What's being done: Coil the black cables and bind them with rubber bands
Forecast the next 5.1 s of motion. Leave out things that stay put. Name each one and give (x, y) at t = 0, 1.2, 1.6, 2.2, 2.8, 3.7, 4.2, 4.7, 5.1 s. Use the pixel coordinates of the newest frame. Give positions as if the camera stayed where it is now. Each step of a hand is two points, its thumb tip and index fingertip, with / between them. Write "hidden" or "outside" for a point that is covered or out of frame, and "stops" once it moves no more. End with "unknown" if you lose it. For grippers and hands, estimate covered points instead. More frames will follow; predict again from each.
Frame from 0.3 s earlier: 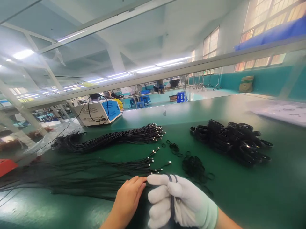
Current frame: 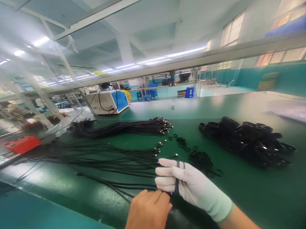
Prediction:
black cable: (177, 182) (169, 212) (173, 195) (171, 194) (174, 207) (172, 197) (172, 197) (173, 197) (168, 190)
left hand: (166, 202)/(166, 209) (163, 196)/(162, 195) (158, 185)/(165, 191) (168, 192)/(163, 194) (168, 191)/(165, 191) (167, 193)/(171, 193) unknown
right hand: (174, 169)/(166, 163) (165, 208)/(158, 207) (171, 182)/(160, 175) (166, 183)/(160, 179) (169, 195)/(160, 203) (170, 213)/(161, 212) unknown

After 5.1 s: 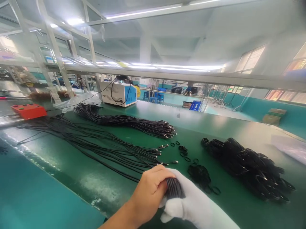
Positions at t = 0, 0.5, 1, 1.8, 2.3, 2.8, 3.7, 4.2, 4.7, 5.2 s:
black cable: (174, 190) (175, 189) (175, 187) (194, 165) (199, 169) (190, 166) (193, 175) (188, 176) (177, 170) (174, 174)
left hand: (167, 182)/(179, 184) (168, 180)/(170, 174) (170, 176)/(168, 173) (181, 164)/(177, 168) unknown
right hand: (165, 209)/(159, 178) (170, 189)/(161, 188) (169, 187)/(167, 187) (182, 162)/(183, 157) (205, 189)/(189, 173) (183, 179)/(176, 162) (191, 188)/(180, 169) (189, 184)/(174, 162) (173, 176)/(171, 157) (173, 183)/(166, 171)

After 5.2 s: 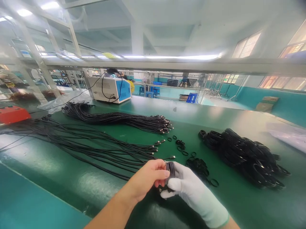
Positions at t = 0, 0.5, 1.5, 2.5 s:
left hand: (171, 176)/(169, 178) (160, 170)/(171, 161) (171, 179)/(171, 178) (162, 173)/(170, 160)
right hand: (169, 185)/(161, 171) (166, 193)/(162, 171) (165, 189)/(163, 168) (177, 173)/(159, 179)

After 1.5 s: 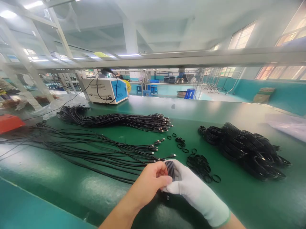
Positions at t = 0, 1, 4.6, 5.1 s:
black cable: hidden hidden (119, 186) (109, 193)
left hand: (171, 180)/(172, 178) (162, 175)/(170, 159) (123, 187)/(123, 179) (109, 189)/(114, 190)
right hand: (166, 190)/(163, 168) (178, 173)/(159, 180) unknown

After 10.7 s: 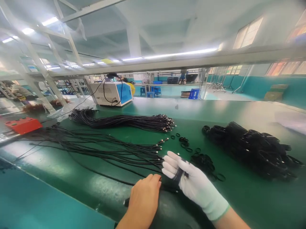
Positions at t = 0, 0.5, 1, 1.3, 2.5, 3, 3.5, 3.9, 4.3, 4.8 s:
black cable: (178, 176) (171, 188) (173, 200) (174, 198) hidden (173, 209) (167, 217) (166, 195) (169, 193) (169, 187)
left hand: (155, 181)/(160, 183) (167, 186)/(162, 187) (167, 180)/(165, 187) (167, 179)/(168, 178) unknown
right hand: (179, 159)/(170, 154) (164, 179)/(161, 180) (169, 195)/(158, 197) (172, 193)/(159, 195) unknown

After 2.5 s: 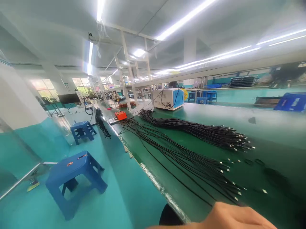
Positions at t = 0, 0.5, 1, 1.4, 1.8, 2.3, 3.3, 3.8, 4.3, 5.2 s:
black cable: hidden outside outside (260, 224) (265, 225) (263, 218) (260, 220) (280, 215) (302, 210) (291, 209)
black rubber band: hidden hidden hidden hidden hidden hidden hidden outside (257, 185) hidden

